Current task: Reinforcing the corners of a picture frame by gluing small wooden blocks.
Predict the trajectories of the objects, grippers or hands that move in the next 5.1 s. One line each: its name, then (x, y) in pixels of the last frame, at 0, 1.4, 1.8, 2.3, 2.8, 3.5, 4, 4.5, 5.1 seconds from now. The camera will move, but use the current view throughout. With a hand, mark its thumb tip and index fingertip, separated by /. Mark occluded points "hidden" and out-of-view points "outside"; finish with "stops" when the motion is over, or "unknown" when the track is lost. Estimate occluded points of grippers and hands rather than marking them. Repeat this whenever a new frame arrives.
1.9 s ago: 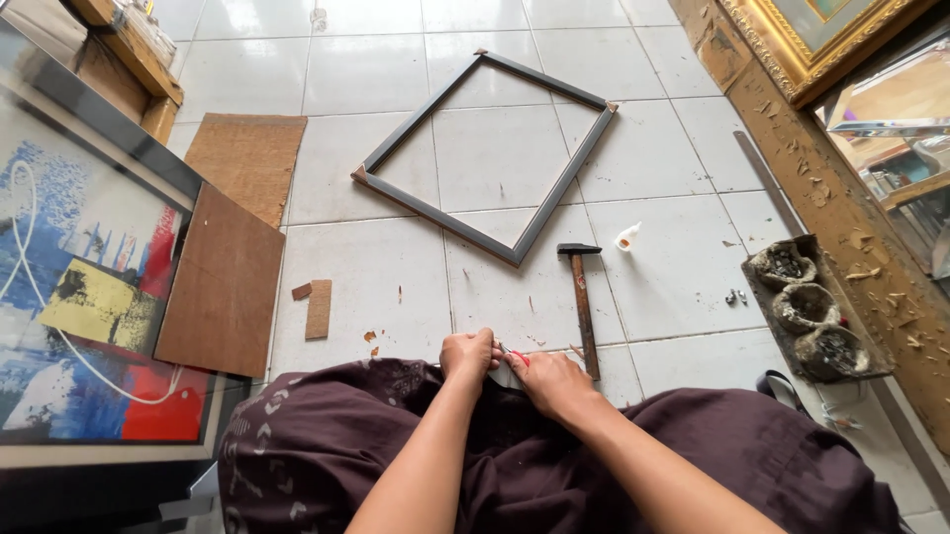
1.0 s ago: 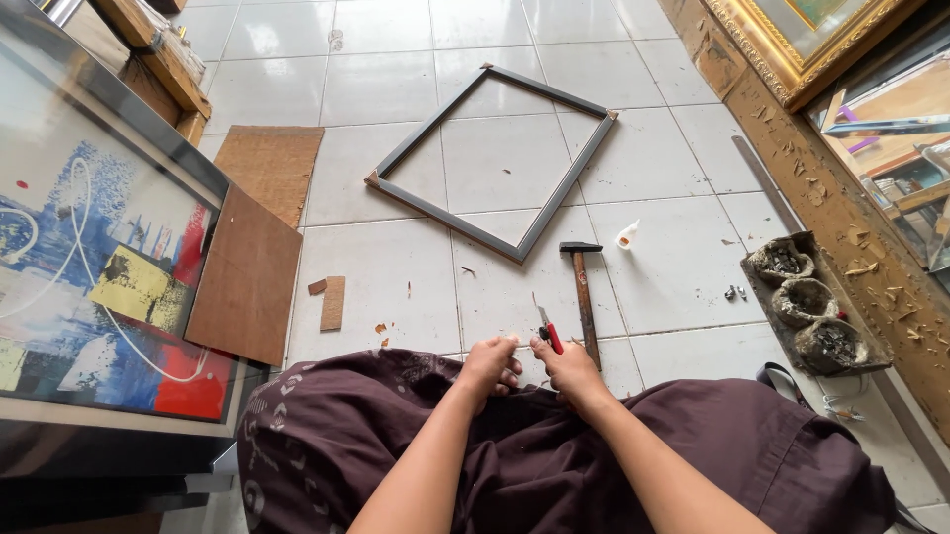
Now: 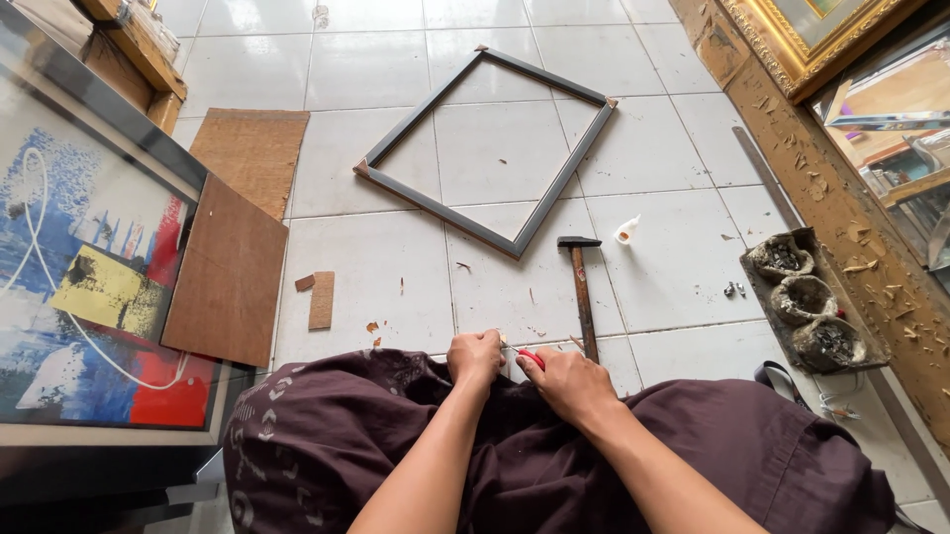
small triangular wooden block: (502, 341) (498, 333) (520, 295) (533, 241) (509, 235) (513, 238) (514, 237) (497, 224) (496, 225)
small white glue bottle: (626, 231) (626, 231) (626, 231) (626, 231) (626, 231) (626, 231) (630, 225) (545, 254) (540, 259)
left hand: (489, 338)/(501, 356) (488, 330)/(497, 348) (511, 284)/(514, 316) (491, 233)/(485, 244) (502, 234)/(503, 229) (504, 236)/(505, 234) (513, 250)/(513, 226) (495, 231)/(495, 225) (494, 230)/(494, 225)
right hand: (522, 358)/(538, 374) (522, 347)/(544, 364) (537, 317)/(536, 322) (538, 237)/(544, 237) (515, 236)/(517, 234) (552, 212)/(549, 217) (608, 213)/(614, 222) (528, 252)/(537, 254) (525, 255)/(530, 264)

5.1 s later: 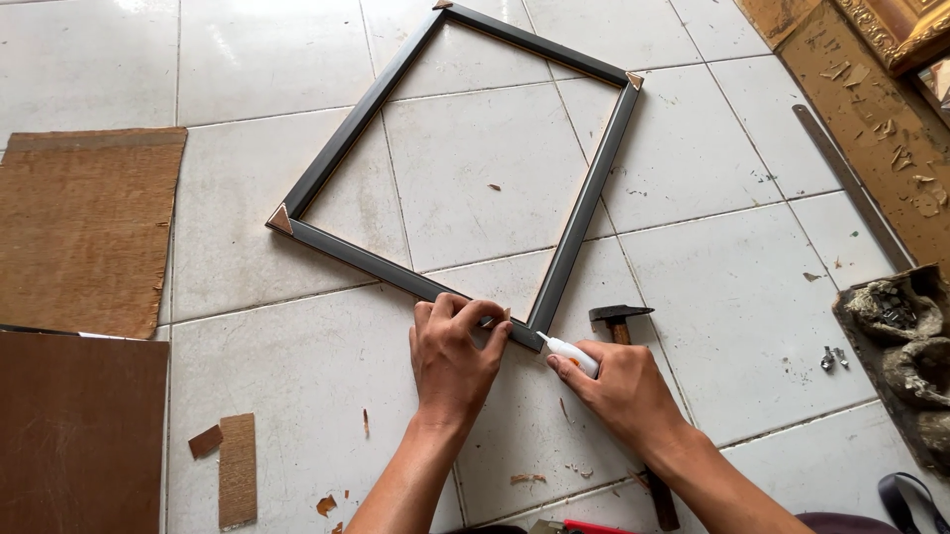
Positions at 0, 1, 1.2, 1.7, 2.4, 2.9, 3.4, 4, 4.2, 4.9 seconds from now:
small triangular wooden block: (505, 314) (504, 314) (504, 314) (504, 314) (504, 314) (504, 314) (505, 314) (525, 316) (534, 323) (538, 336)
small white glue bottle: (572, 356) (569, 354) (571, 355) (573, 348) (555, 354) (549, 356) (550, 358) (691, 298) stops
left hand: (503, 323)/(501, 315) (503, 322)/(501, 316) (503, 323)/(501, 317) (503, 323)/(500, 317) (503, 323)/(501, 315) (502, 322)/(500, 316) (502, 322)/(502, 315) (512, 323)/(524, 307) (521, 325)/(520, 303) (525, 336)/(529, 321)
right hand: (554, 365)/(561, 370) (551, 360)/(557, 364) (553, 361)/(558, 367) (557, 354)/(563, 351) (542, 362)/(550, 369) (534, 362)/(546, 385) (536, 364)/(548, 381) (671, 304)/(686, 296) (678, 311)/(710, 287) (538, 355)/(551, 319)

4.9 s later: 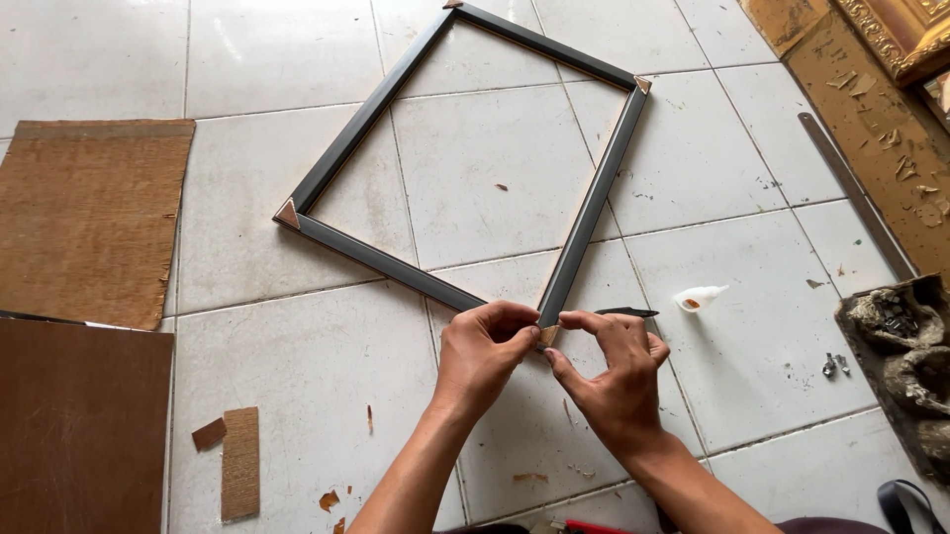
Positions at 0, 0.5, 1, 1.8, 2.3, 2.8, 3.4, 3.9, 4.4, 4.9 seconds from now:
left hand: (534, 334)/(538, 319) (494, 303)/(492, 296) (517, 334)/(518, 332) (518, 332)/(518, 332) (518, 326)/(526, 337) (507, 328)/(524, 342) (500, 350)/(522, 342) (507, 341)/(523, 342) (506, 340)/(520, 336) (528, 330)/(509, 301)
right hand: (546, 354)/(560, 318) (547, 348)/(562, 313) (547, 351)/(557, 312) (547, 351)/(558, 313) (550, 360)/(544, 333) (552, 359)/(540, 339) (564, 364)/(537, 340) (564, 358)/(553, 326) (564, 357)/(544, 329) (567, 347)/(566, 313)

